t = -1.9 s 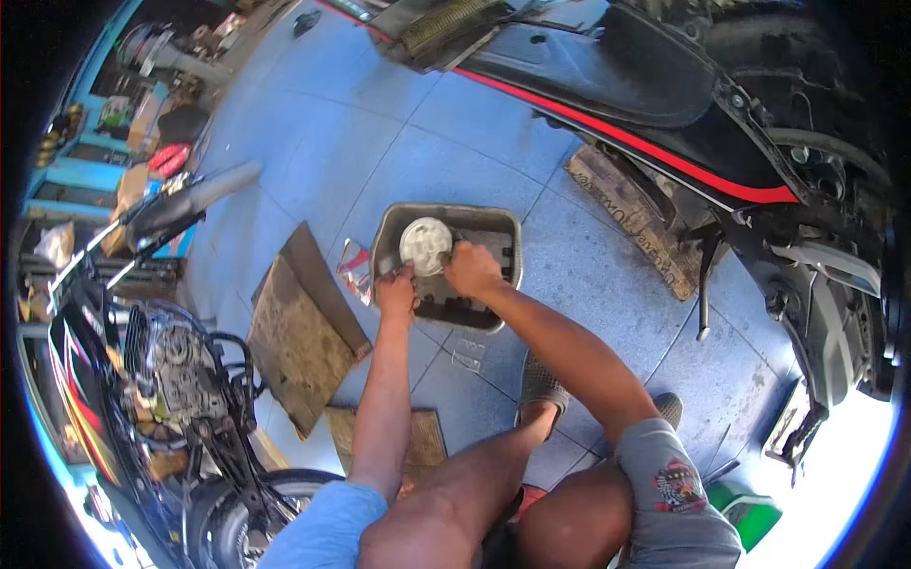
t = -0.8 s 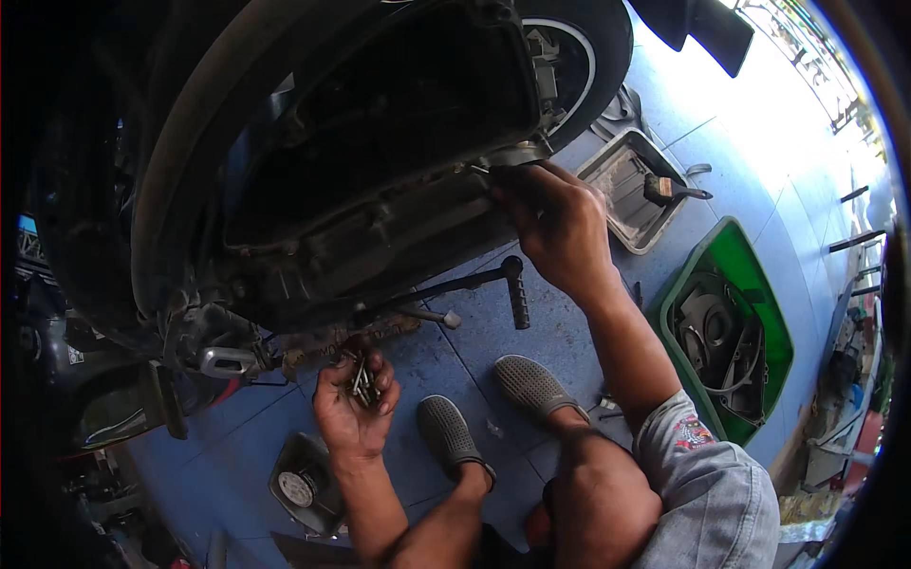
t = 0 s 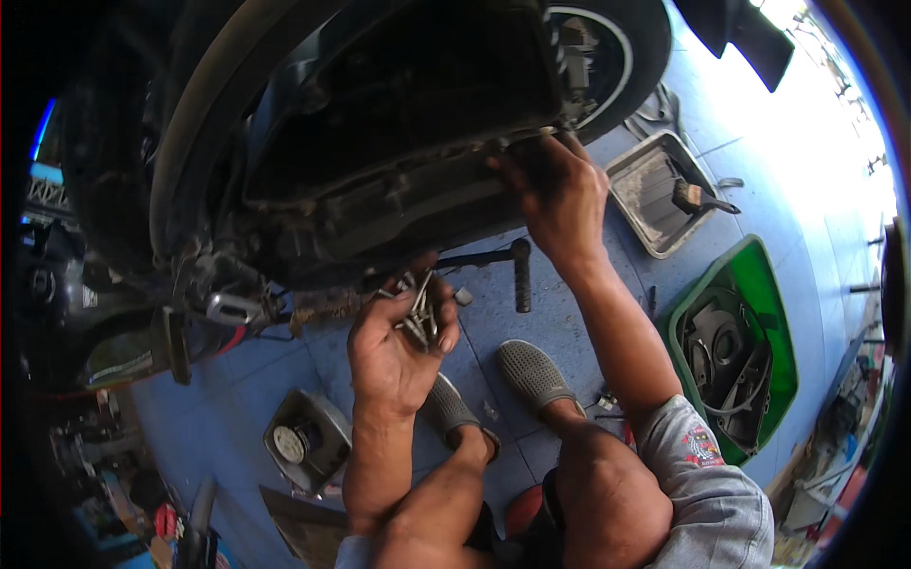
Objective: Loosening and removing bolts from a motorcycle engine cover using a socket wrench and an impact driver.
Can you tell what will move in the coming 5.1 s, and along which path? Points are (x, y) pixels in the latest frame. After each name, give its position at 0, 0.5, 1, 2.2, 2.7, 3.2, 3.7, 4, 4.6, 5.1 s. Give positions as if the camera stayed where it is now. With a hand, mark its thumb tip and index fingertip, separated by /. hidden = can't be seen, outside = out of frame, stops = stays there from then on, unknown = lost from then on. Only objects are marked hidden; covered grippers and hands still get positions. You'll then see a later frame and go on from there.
handful of metal bolts: (417, 310) (378, 304) (364, 323) (358, 319) (352, 319) (365, 337) (404, 329) (454, 351) (494, 330) (507, 264)
left hand: (402, 288)/(426, 258) (396, 283)/(422, 283) (345, 286)/(366, 273) (336, 284)/(353, 277) (324, 288)/(347, 270) (344, 301)/(366, 290) (390, 282)/(420, 269) (454, 298)/(490, 310) (512, 289)/(521, 288) (515, 233)/(513, 221)
right hand: (503, 162)/(519, 151) (432, 338)/(423, 306) (419, 221)/(416, 198) (358, 293)/(352, 279) (361, 227)/(351, 220) (344, 225)/(348, 204) (451, 313)/(455, 297) (595, 175)/(602, 167) (571, 158)/(577, 155) (531, 260)/(534, 237)

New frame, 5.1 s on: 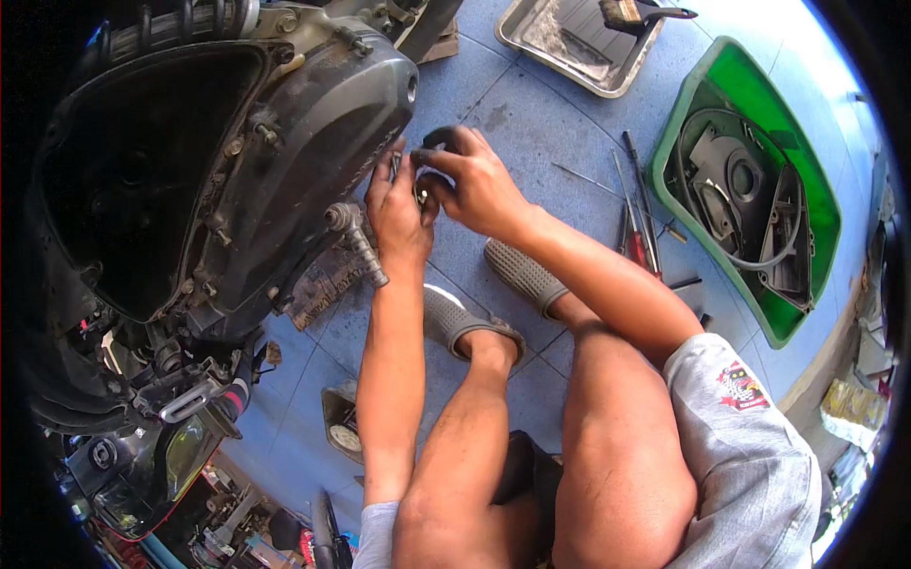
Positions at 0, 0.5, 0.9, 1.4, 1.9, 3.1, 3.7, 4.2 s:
handful of metal bolts: (419, 192) (403, 172) (392, 185) (386, 190) (352, 269) hidden hidden hidden
left hand: (406, 157)/(404, 142) (383, 144)/(395, 149) (378, 157)/(376, 152) (370, 162)/(376, 158) (326, 254)/(338, 248) (259, 307)/(261, 296) (262, 294)/(262, 286) (265, 311)/(267, 297)
right hand: (434, 179)/(421, 153) (411, 154)/(407, 143) (403, 168)/(399, 153) (397, 164)/(394, 153) (415, 142)/(413, 137) (279, 313)/(280, 304) (273, 306)/(271, 297) (271, 313)/(272, 301)

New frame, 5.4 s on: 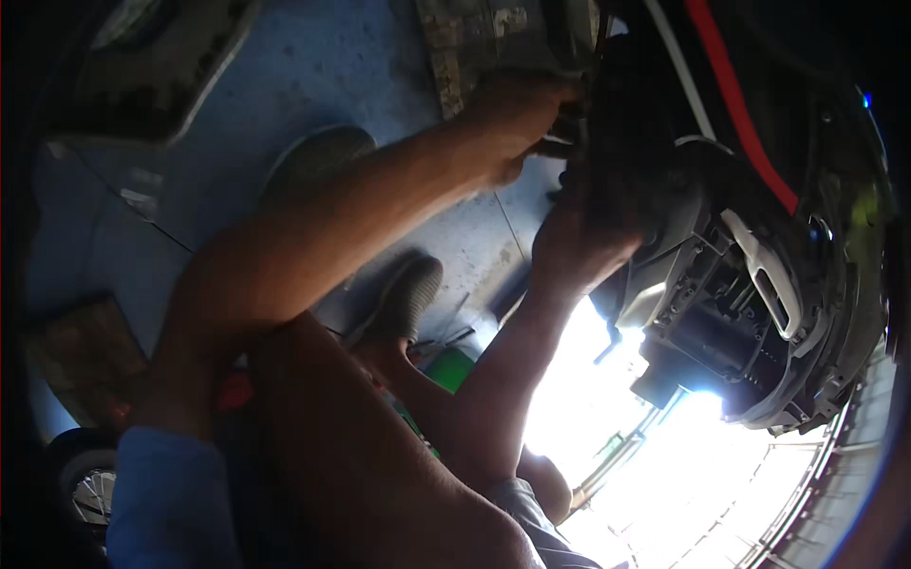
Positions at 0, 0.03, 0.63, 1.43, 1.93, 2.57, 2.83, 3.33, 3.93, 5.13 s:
left hand: (579, 88)/(594, 104) (580, 91)/(593, 108) (693, 159)/(653, 192) (607, 119)/(610, 118) (604, 119)/(600, 124) (564, 132)/(565, 126) (580, 131)/(578, 132) (572, 148)/(572, 137) (578, 137)/(578, 121) (588, 183)/(576, 181)
right hand: (581, 153)/(594, 144) (591, 161)/(602, 153) (670, 179)/(688, 165) (704, 167)/(721, 161) (713, 167)/(727, 163) (552, 159)/(561, 144) (561, 157)/(571, 153) (561, 159)/(575, 153) (593, 139)/(576, 117) (569, 194)/(580, 193)

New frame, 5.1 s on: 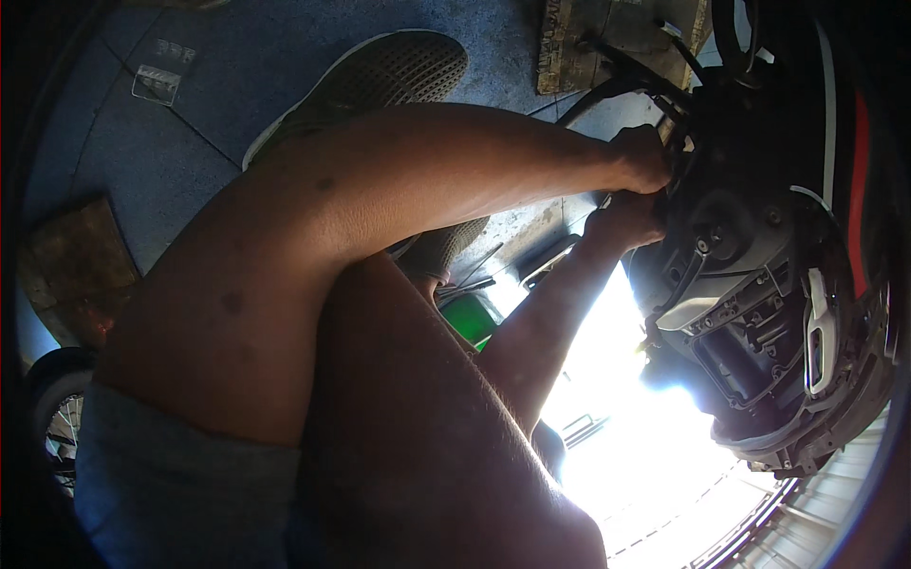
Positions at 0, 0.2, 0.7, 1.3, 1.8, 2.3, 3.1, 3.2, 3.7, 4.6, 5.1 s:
left hand: (667, 174)/(651, 166) (668, 172)/(657, 171) (655, 179)/(654, 174) (670, 172)/(666, 173) (625, 180)/(615, 170) (636, 216)/(634, 210) (616, 150)/(625, 151) (609, 150)/(622, 148) (650, 186)/(654, 173) (622, 179)/(620, 171) (620, 180)/(618, 179)
right hand: (640, 177)/(649, 179) (632, 178)/(640, 181) (623, 188)/(633, 190) (651, 174)/(659, 172) (619, 196)/(633, 189) (606, 212)/(609, 204) (614, 224)/(612, 212) (619, 218)/(617, 206) (605, 153)/(606, 147) (614, 216)/(619, 207) (617, 215)/(616, 205)

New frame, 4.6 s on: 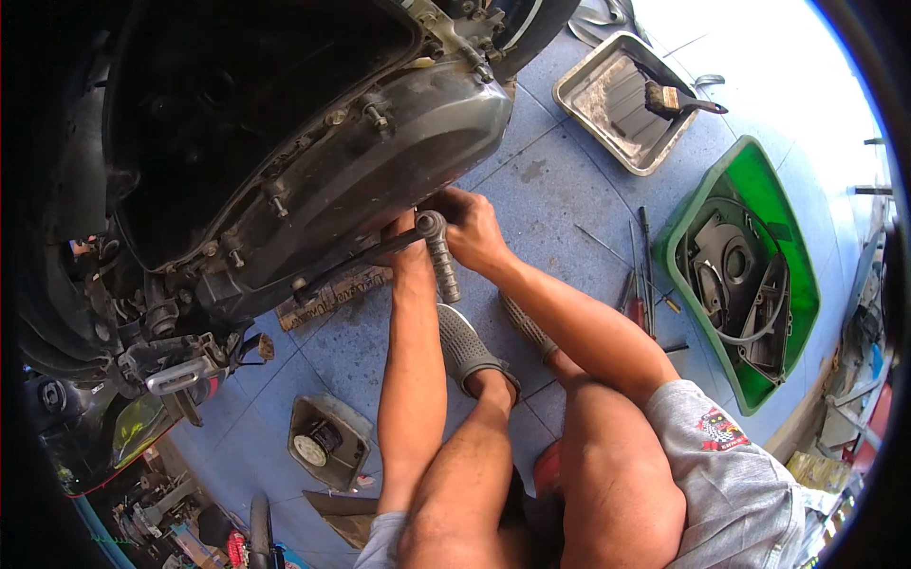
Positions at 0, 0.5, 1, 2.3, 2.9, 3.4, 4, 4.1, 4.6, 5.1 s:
cordless impact driver: hidden hidden hidden hidden (659, 427) (665, 432) (694, 389) (694, 397) (709, 397) (749, 413)
left hand: (408, 194)/(411, 183) (416, 184)/(422, 174) (432, 187)/(425, 173) (435, 201)/(453, 197) (387, 321)/(382, 312) (401, 303)/(387, 292) (612, 312)/(605, 295) (632, 306)/(618, 283) (633, 318)/(628, 276) (621, 307)/(617, 273)
right hand: (429, 215)/(425, 199) (434, 196)/(434, 186) (439, 186)/(433, 181) (471, 237)/(465, 219) (660, 451)/(684, 420) (661, 449)/(675, 426) (682, 397)/(687, 385) (681, 405)/(688, 394) (682, 412)/(689, 395) (717, 412)/(734, 386)

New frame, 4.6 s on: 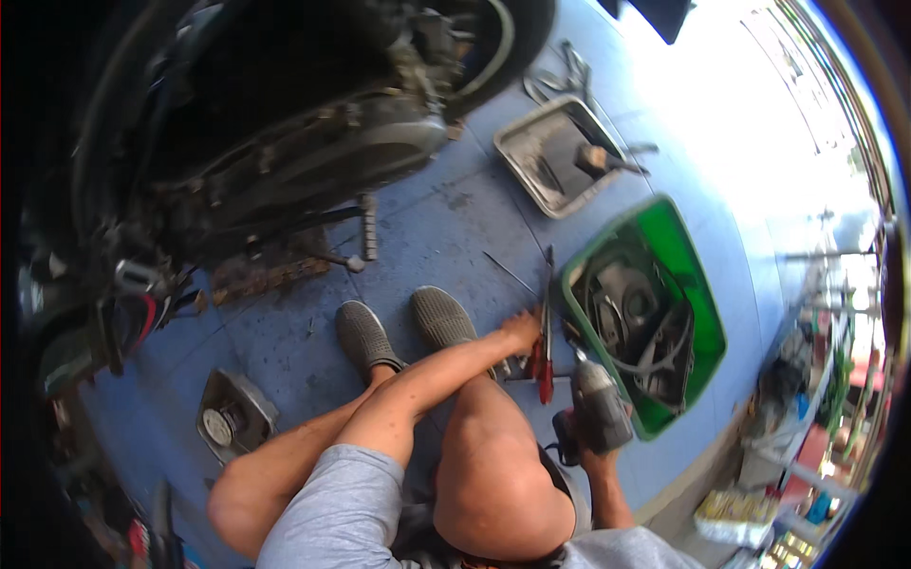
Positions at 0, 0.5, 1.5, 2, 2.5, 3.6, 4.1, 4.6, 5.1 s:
cordless impact driver: (599, 410) (634, 412) (402, 369) (394, 363) (420, 358) (370, 375) (311, 375) (308, 366) (309, 364)
long steel socket extension: hidden hidden (248, 336) (283, 304) (327, 240) (254, 257) (212, 237) (211, 233) (212, 227)
left hand: (534, 345)/(533, 308) (523, 335)/(524, 305) (219, 305)/(225, 322) (269, 279)/(281, 293) (364, 253)/(368, 244) (293, 290)/(267, 248) (241, 260)/(243, 228) (239, 254)/(244, 230) (239, 248)/(242, 227)
right hand: (572, 421)/(578, 405) (600, 408)/(615, 384) (381, 384)/(364, 355) (390, 348)/(377, 323) (421, 354)/(420, 321) (386, 361)/(373, 330) (326, 372)/(322, 330) (314, 365)/(315, 328) (318, 358)/(317, 325)

